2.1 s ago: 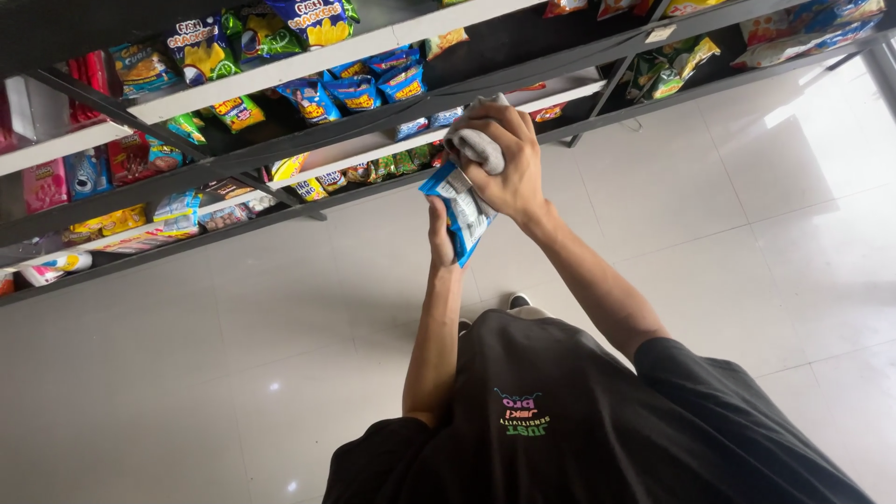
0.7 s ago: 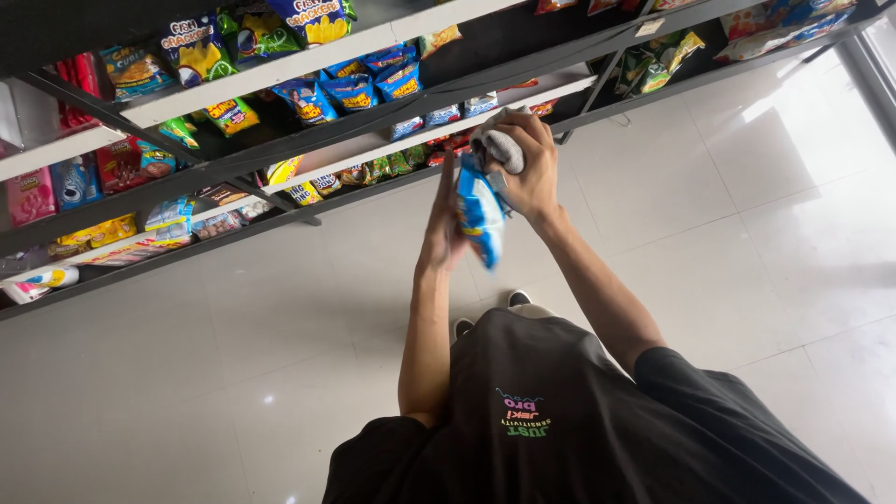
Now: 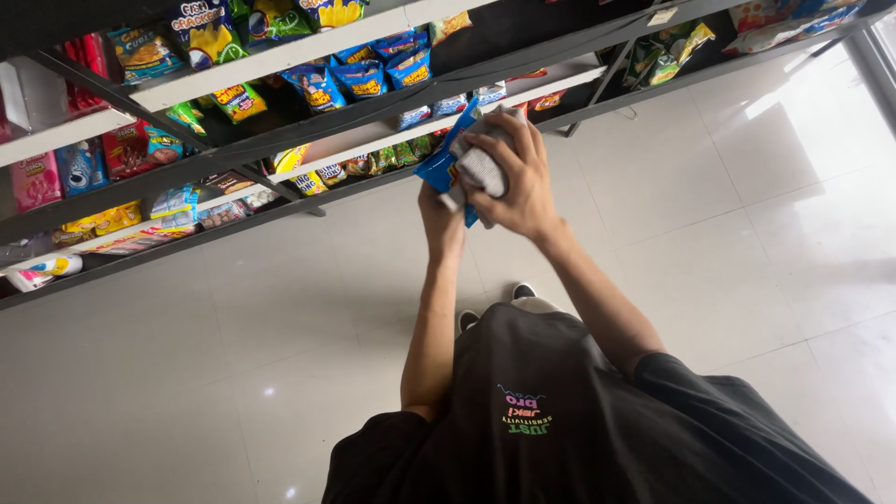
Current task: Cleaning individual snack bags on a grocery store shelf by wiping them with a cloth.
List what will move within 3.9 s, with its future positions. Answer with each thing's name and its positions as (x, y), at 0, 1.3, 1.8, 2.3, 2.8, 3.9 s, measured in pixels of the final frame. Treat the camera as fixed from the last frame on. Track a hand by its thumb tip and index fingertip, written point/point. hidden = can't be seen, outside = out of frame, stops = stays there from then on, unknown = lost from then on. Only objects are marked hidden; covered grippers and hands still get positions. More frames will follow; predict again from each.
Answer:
grey cleaning cloth: (482, 164) (482, 147) (513, 176) (541, 161) (533, 95) (495, 10)
light blue Mr. Chips bag: (448, 165) (410, 172) (427, 160) (472, 77) outside outside
left hand: (461, 175)/(434, 158) (392, 203)/(392, 176) (423, 164)/(413, 156) (454, 128)/(431, 120) (427, 58)/(420, 59) outside
right hand: (460, 185)/(468, 137) (471, 159)/(474, 126) (490, 182)/(487, 143) (521, 173)/(497, 140) (516, 111)/(490, 64) (473, 20)/outside

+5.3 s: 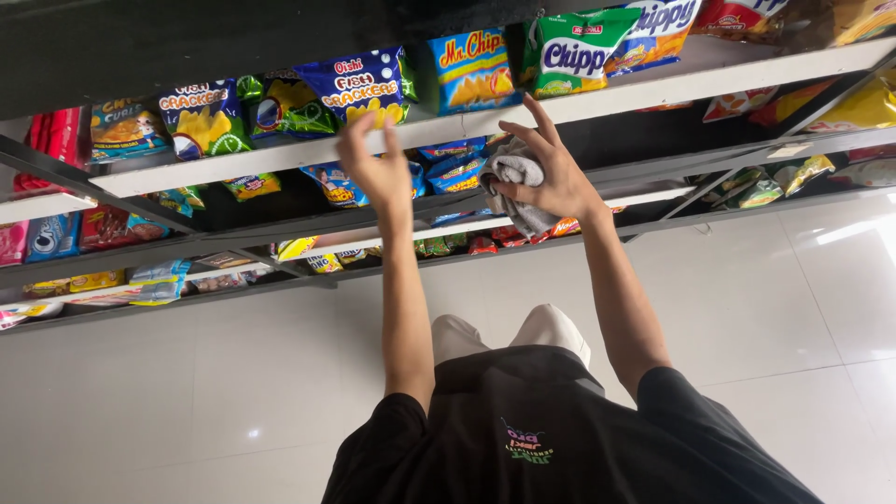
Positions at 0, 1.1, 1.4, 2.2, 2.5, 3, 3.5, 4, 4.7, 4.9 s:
grey cleaning cloth: (518, 186) (526, 216) (523, 212) (469, 390) (474, 406) (483, 410) (494, 379) (521, 316) (557, 317) (560, 364)
dark blue Fish Crackers bag: (358, 90) (403, 147) (450, 194) (441, 356) (438, 417) (446, 403) (442, 352) (456, 349) (484, 377) (478, 359)
left hand: (392, 121)/(376, 113) (402, 161)/(396, 173) (459, 221)/(431, 221) (494, 381)/(471, 333) (477, 430)/(445, 371) (426, 398)/(451, 359) (397, 387)/(426, 334) (401, 371)/(422, 327) (490, 380)/(459, 338) (472, 352)/(450, 320)
right hand: (499, 192)/(500, 130) (502, 219)/(498, 156) (498, 223)/(512, 157) (443, 440)/(460, 361) (437, 445)/(465, 375) (454, 464)/(473, 385) (459, 406)/(483, 357) (500, 318)/(515, 296) (521, 324)/(544, 290) (542, 356)/(536, 326)

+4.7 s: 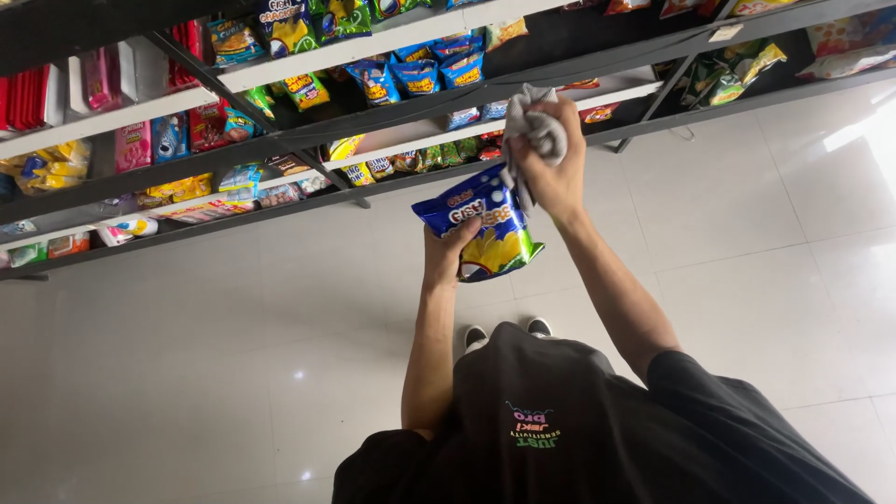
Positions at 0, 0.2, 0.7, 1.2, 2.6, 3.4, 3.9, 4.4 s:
grey cleaning cloth: (533, 133) (535, 166) (497, 179) (466, 206) (474, 206) (477, 193) (492, 227) (471, 269)
dark blue Fish Crackers bag: (480, 224) (475, 209) (469, 194) (443, 187) (450, 200) (448, 214) (444, 209) (433, 241)
left hand: (485, 225)/(459, 200) (469, 200)/(450, 184) (462, 188)/(455, 157) (427, 198)/(447, 178) (459, 217)/(458, 185) (440, 213)/(452, 180) (398, 204)/(433, 176) (399, 215)/(427, 207)
right hand: (504, 140)/(523, 110) (520, 155)/(516, 141) (472, 193)/(484, 154) (441, 238)/(451, 189) (449, 229)/(457, 186) (449, 210)/(459, 171) (465, 242)/(472, 209) (445, 291)/(451, 253)

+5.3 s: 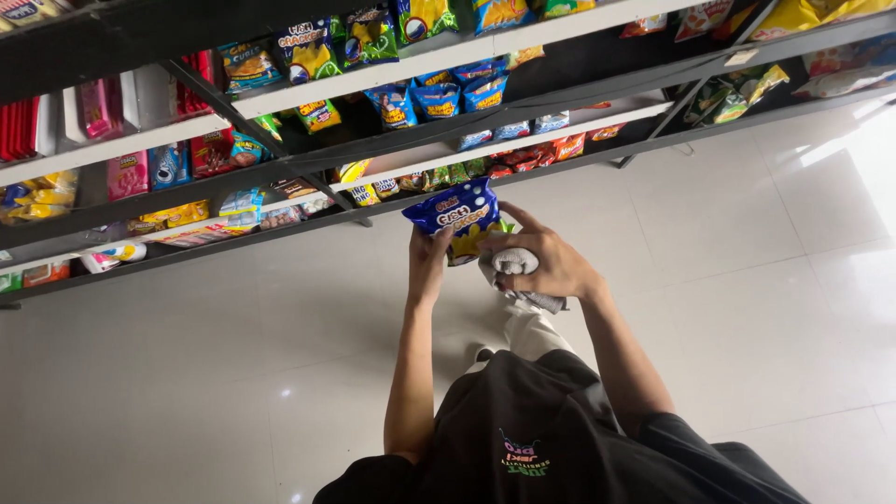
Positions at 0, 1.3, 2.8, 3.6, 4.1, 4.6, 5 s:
grey cleaning cloth: (517, 272) (482, 58) (524, 77) (497, 108) (479, 151) (471, 220) (484, 227)
dark blue Fish Crackers bag: (458, 221) outside (454, 3) stops
blue and green Fish Crackers bag: (370, 38) (370, 38) (369, 33) (464, 153) (445, 165) (455, 217) (462, 219)
left hand: (452, 229)/(443, 210) (430, 14)/outside (369, 36)/(354, 8) (443, 118)/(428, 103) (442, 161)/(441, 140) (455, 229)/(449, 207) (468, 242)/(471, 200)
right hand: (499, 281)/(484, 246) (467, 65)/outside (504, 85)/(500, 29) (474, 121)/(467, 74) (459, 172)/(463, 110) (452, 244)/(465, 176) (468, 258)/(476, 183)

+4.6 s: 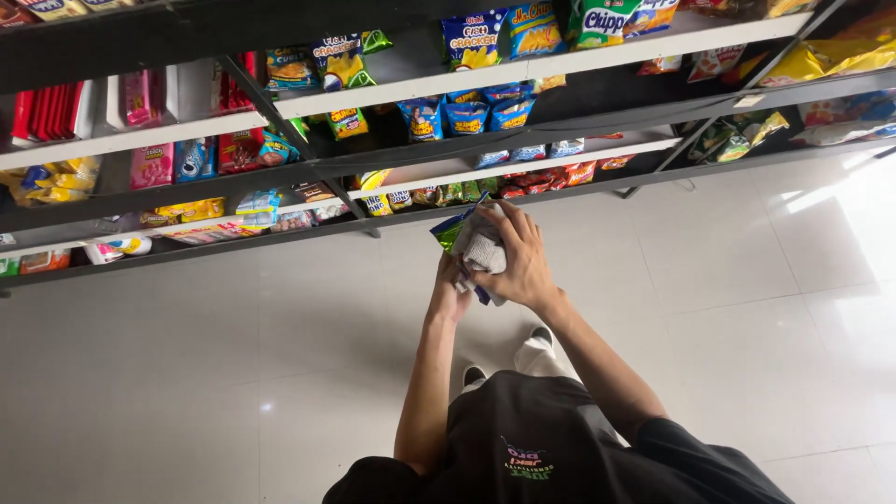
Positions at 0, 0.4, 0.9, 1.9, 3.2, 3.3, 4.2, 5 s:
grey cleaning cloth: (482, 249) (494, 256) (527, 249) (551, 242) (584, 252) (580, 255) (572, 276) (575, 273)
blue and green Fish Crackers bag: (459, 244) (470, 248) (496, 242) (527, 250) (559, 265) (556, 268) (551, 291) (555, 289)
left hand: (460, 256)/(456, 234) (476, 270)/(478, 229) (500, 253)/(498, 228) (530, 255)/(507, 217) (545, 272)/(534, 235) (543, 272)/(531, 238) (533, 290)/(526, 271) (550, 306)/(544, 279)
right hand: (462, 271)/(479, 207) (476, 285)/(489, 215) (506, 279)/(521, 208) (529, 263)/(541, 202) (564, 272)/(571, 209) (562, 276)/(566, 213) (559, 296)/(555, 243) (561, 293)/(560, 242)

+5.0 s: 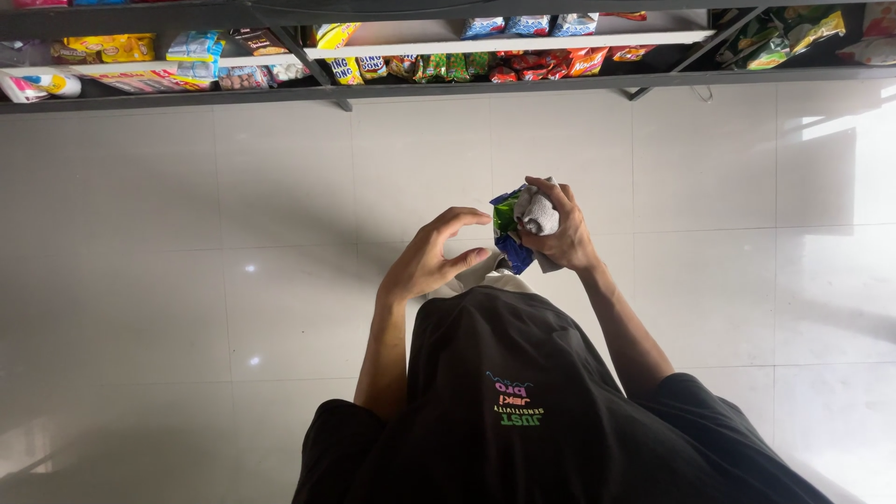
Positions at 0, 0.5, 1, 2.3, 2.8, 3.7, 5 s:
grey cleaning cloth: (536, 214) (534, 210) (488, 202) (496, 190) (517, 183) (576, 131) (583, 174)
blue and green Fish Crackers bag: (510, 230) (501, 223) (464, 161) (461, 224) (482, 228) (543, 166) (553, 186)
left hand: (490, 252)/(492, 219) (492, 228)/(490, 191) (446, 174)/(469, 171) (452, 193)/(474, 183) (474, 195)/(487, 191) (552, 109)/(558, 112) (544, 154)/(568, 144)
right hand: (517, 234)/(526, 177) (498, 233)/(512, 173) (463, 243)/(491, 154) (473, 206)/(486, 170) (493, 198)/(508, 164) (550, 146)/(573, 107) (558, 187)/(581, 152)

